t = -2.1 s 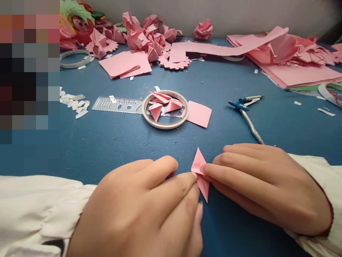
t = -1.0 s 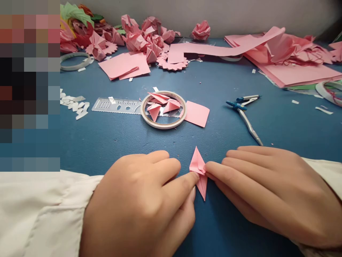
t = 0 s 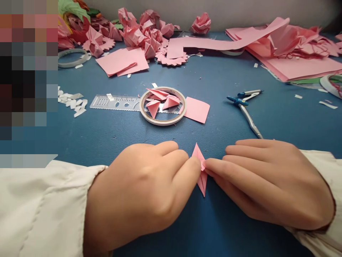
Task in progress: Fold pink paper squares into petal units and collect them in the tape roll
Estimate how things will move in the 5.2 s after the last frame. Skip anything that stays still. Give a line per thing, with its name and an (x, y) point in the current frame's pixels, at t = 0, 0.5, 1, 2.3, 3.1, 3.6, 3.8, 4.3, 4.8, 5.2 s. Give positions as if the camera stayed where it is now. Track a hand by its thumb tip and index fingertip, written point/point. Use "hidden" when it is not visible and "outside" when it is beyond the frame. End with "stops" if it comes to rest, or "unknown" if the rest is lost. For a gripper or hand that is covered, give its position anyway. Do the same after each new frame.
folded pink paper petal: (200, 169) (201, 172) (201, 173) (202, 169) (199, 182) (200, 180) (199, 182) (199, 184) (197, 180) (194, 177)
left hand: (190, 158)/(181, 172) (193, 160)/(181, 178) (193, 169)/(183, 182) (212, 191)/(188, 183) (200, 185)/(176, 196) (206, 194)/(186, 182) (186, 179)/(186, 174) (191, 176)/(190, 167) (186, 173)/(186, 164) (186, 165)/(185, 156)
right hand: (211, 169)/(202, 167) (209, 172)/(202, 177) (205, 168)/(203, 176) (206, 159)/(196, 160) (203, 176)/(199, 181) (208, 176)/(207, 186) (208, 180)/(204, 189) (205, 183)/(203, 193) (207, 179)/(205, 191) (199, 181)/(202, 190)

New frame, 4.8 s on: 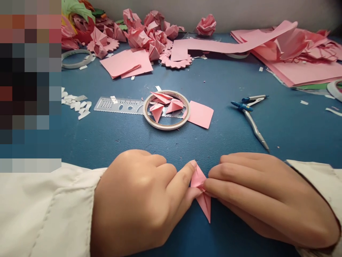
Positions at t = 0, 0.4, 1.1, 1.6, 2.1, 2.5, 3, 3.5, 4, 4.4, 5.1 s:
left hand: (190, 181)/(189, 170) (190, 174)/(188, 163) (206, 183)/(196, 162) (205, 187)/(193, 167) (190, 173)/(193, 171) (201, 188)/(192, 172) (192, 176)/(178, 207) (197, 173)/(188, 194) (214, 197)/(194, 190) (192, 177)/(184, 196) (211, 205)/(195, 194)
right hand: (211, 189)/(208, 199) (203, 189)/(205, 198) (196, 173)/(196, 184) (187, 205)/(190, 188) (205, 180)/(190, 179) (194, 221)/(195, 188) (198, 201)/(193, 187) (207, 181)/(201, 190) (211, 186)/(200, 188) (208, 183)/(195, 188) (210, 188)/(196, 193)

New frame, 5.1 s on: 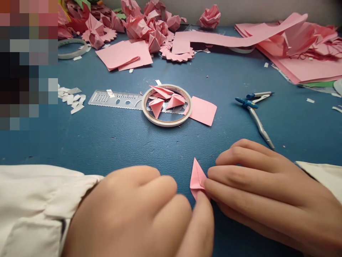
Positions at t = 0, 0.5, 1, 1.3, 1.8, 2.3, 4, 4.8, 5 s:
folded pink paper petal: (198, 186) (199, 186) (200, 187) (200, 189) (201, 190) (203, 190) (225, 205) (242, 207) (236, 206)
left hand: (214, 207)/(196, 195) (186, 204)/(192, 209) (168, 223)/(201, 211) (182, 215)/(199, 217) (184, 207)/(168, 237) (191, 194)/(184, 203) (196, 177)/(204, 183) (244, 224)/(227, 238) unknown
right hand: (215, 191)/(198, 195) (221, 191)/(210, 200) (219, 190)/(200, 189) (218, 191)/(204, 195) (210, 183)/(202, 189) (216, 184)/(209, 190) (214, 185)/(215, 203) (265, 217)/(236, 183) unknown

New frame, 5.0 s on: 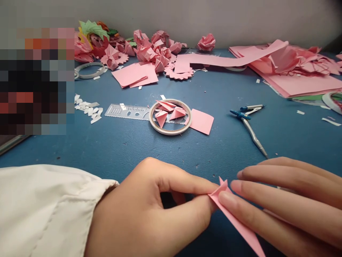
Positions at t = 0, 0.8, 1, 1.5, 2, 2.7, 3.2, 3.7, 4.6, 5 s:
folded pink paper petal: (226, 198) (212, 197) (214, 188) (210, 197) (211, 185) (221, 195) (221, 201) (222, 210) (214, 178) (175, 118)

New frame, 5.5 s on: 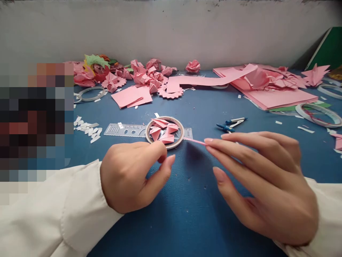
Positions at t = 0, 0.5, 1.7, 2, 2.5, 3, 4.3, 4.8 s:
small pink paper square: (196, 141) (186, 186) (183, 176) stops
left hand: (164, 154)/(159, 168) (167, 186)/(174, 201) (175, 177)/(175, 182) (174, 178)/(178, 178) (176, 178)/(179, 176) (175, 177)/(179, 175) (164, 182)/(179, 180) (162, 188)/(179, 190)
right hand: (214, 168)/(200, 153) (198, 212)/(203, 204) (199, 185)/(191, 180) (199, 221)/(197, 189) (202, 183)/(191, 179) (205, 185)/(190, 179) (189, 202)/(179, 185) (194, 203)/(186, 187)

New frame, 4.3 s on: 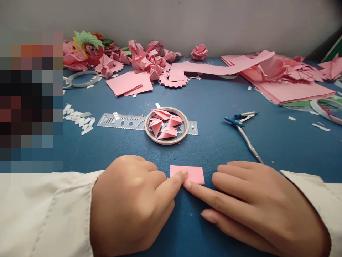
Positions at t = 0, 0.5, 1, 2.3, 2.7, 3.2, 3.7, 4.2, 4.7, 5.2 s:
small pink paper square: (187, 175) (187, 176) (187, 175) (196, 200) (194, 192) (190, 181) stops
left hand: (165, 183)/(182, 180) (162, 190)/(181, 191) (166, 181)/(161, 209) (183, 193)/(177, 202) (183, 194)/(175, 201) (176, 168)/(163, 191) (172, 186)/(181, 189) (180, 194)/(184, 191) (184, 206)/(178, 199) (187, 199)/(177, 194)
right hand: (193, 206)/(182, 185) (199, 208)/(190, 188) (201, 220)/(199, 187) unknown

